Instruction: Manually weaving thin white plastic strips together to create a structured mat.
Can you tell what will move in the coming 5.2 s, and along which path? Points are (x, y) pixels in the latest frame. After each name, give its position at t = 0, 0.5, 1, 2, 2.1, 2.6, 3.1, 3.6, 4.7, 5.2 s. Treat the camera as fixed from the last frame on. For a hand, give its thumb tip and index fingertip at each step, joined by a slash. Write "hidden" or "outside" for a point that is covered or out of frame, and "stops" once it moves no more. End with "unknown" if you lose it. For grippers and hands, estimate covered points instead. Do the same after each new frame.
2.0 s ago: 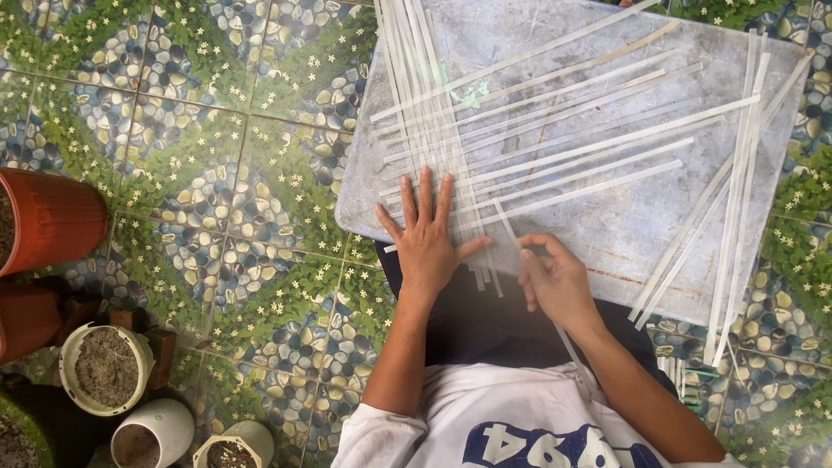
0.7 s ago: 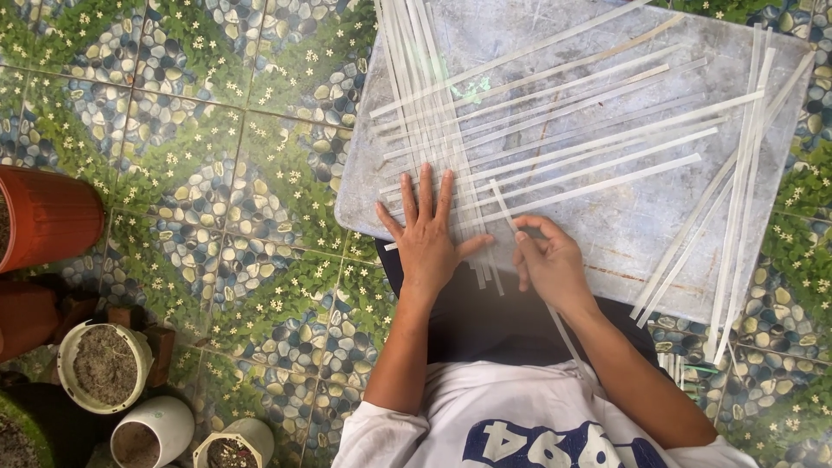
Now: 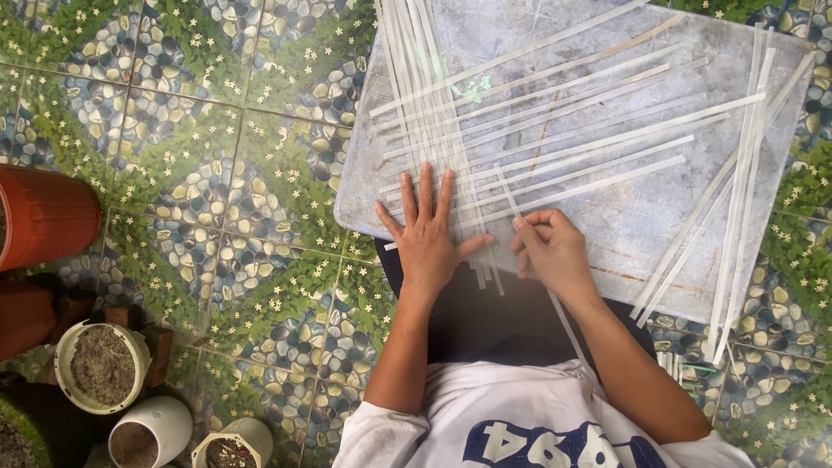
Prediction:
thin white plastic strip: (560, 315) (556, 317) (550, 318) (584, 289) stops
woven mat of white plastic strips: (449, 149) (449, 149) (449, 149) (444, 137) (446, 137) (450, 128) (459, 124) (472, 135) (469, 131) (467, 129)
left hand: (493, 241)/(449, 172) (493, 242)/(451, 172) (494, 239)/(453, 172) (525, 240)/(546, 205) (548, 272)/(581, 245) (492, 190)/(488, 153) (469, 130)/(492, 104) (469, 138)/(476, 97) stops
right hand: (519, 221)/(522, 222) (521, 249)/(522, 230) (523, 258)/(520, 243) (509, 155)/(508, 136) (509, 150)/(508, 133) (525, 117)/(524, 110) (553, 214)/(565, 200) (559, 239)/(568, 240) (559, 169)/(558, 161) (544, 117)/(545, 108)

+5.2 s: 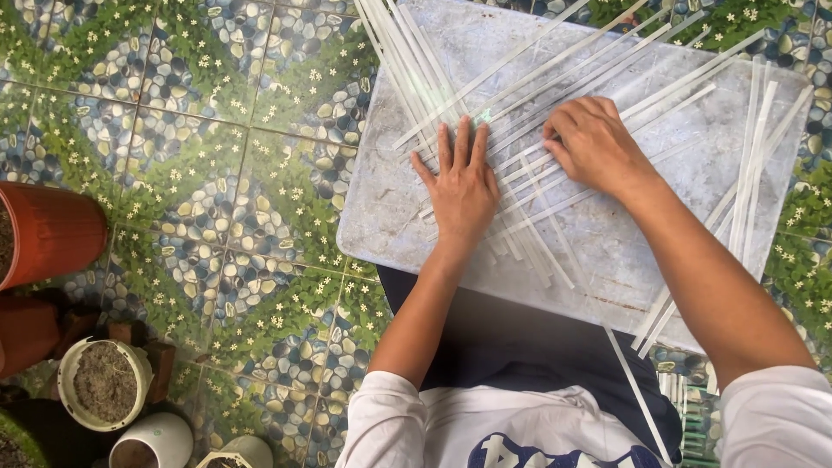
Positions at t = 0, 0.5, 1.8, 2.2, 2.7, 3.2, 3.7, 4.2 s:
thin white plastic strip: (595, 304) (594, 302) (600, 291) (600, 287) (597, 282) stops
right hand: (551, 143)/(552, 136) (527, 160)/(539, 143) (525, 162)/(530, 146) (522, 151)/(522, 144) (516, 142)/(520, 123) (514, 142)/(524, 114) (523, 134)/(526, 111) (577, 101)/(572, 90)

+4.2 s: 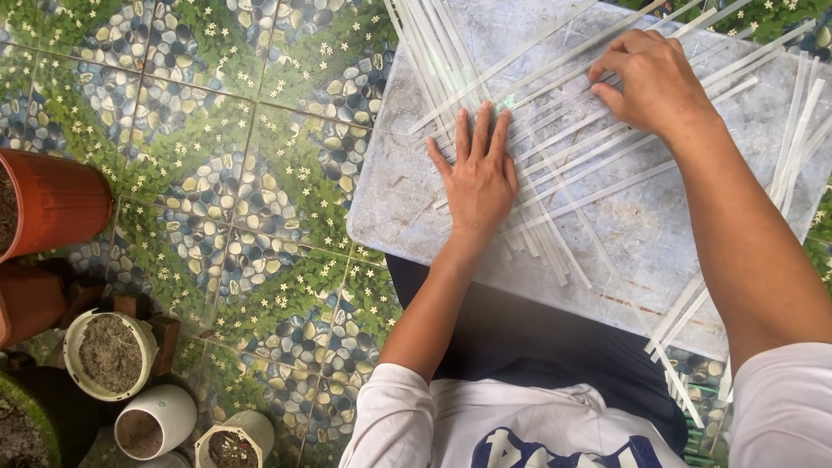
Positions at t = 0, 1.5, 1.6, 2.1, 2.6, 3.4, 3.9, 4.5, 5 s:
thin white plastic strip: (614, 274) (605, 267) (607, 266) (610, 255) (609, 247) (608, 241) (608, 241) (606, 240) (600, 237)
right hand: (603, 90)/(599, 78) (533, 127)/(549, 97) (535, 135)/(551, 100) (532, 128)/(551, 99) (529, 139)/(545, 101) (557, 104)/(558, 83) (527, 89)/(521, 77) (519, 107)/(517, 81) (520, 108)/(516, 81)

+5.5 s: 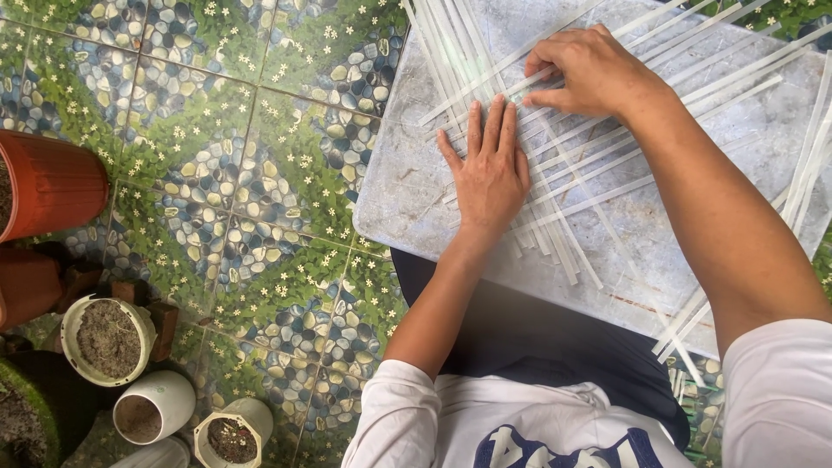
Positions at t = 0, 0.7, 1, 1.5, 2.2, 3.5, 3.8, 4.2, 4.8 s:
thin white plastic strip: (611, 231) (611, 218) (609, 211) (608, 208) (595, 205) (598, 199) (599, 196) stops
right hand: (537, 101)/(534, 71) (535, 106)/(538, 77) (531, 103)/(520, 62) (530, 97)/(520, 62) (519, 76)/(523, 76) (525, 74)/(516, 66) (522, 75)/(517, 63) (526, 75)/(519, 67) (524, 71)/(510, 74)

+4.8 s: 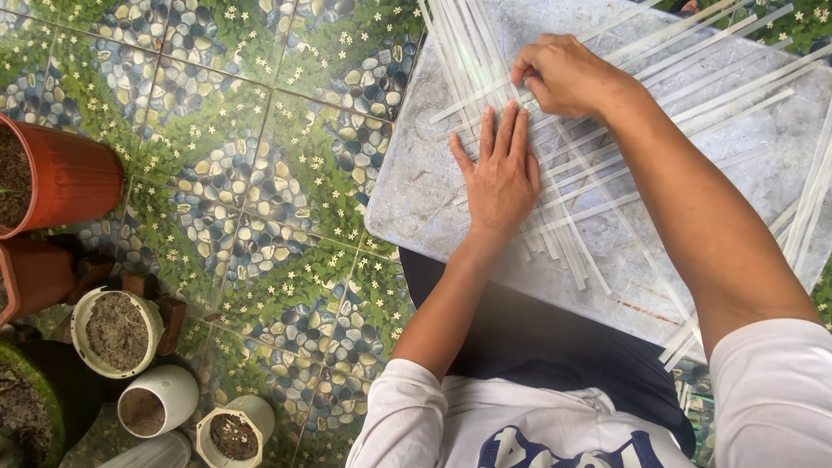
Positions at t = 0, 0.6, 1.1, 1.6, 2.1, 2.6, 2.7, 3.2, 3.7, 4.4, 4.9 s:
thin white plastic strip: (608, 199) (568, 152) (564, 172) (570, 182) (561, 180) (563, 186) (561, 185) (558, 188) stops
right hand: (538, 79)/(524, 81) (507, 38)/(505, 36) (594, 183)/(600, 172) (568, 180)/(571, 173) (561, 175)/(560, 169) (564, 181)/(565, 171) (557, 184)/(560, 174) (563, 153)/(560, 143) (541, 125)/(536, 107) (599, 204)/(590, 189) (594, 313)/(615, 274)

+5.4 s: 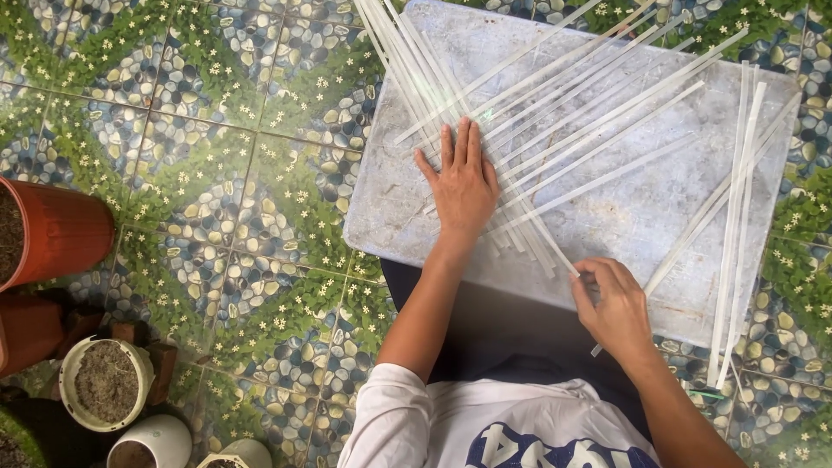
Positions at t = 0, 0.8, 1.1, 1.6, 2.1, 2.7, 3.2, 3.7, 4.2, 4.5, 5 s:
thin white plastic strip: (519, 190) (515, 185) (509, 172) (507, 164) (504, 164) (498, 165) (499, 167) (497, 171) (499, 171) (498, 170) (510, 168)
right hand: (571, 275)/(576, 267) (568, 256)/(563, 246) (562, 241)/(559, 229) (559, 232)/(556, 218) (533, 153)/(528, 128) (508, 159)/(506, 137) (503, 151)/(498, 139) (572, 258)/(565, 236) (565, 276)/(561, 250) (571, 269)/(568, 247) (583, 260)/(585, 256)

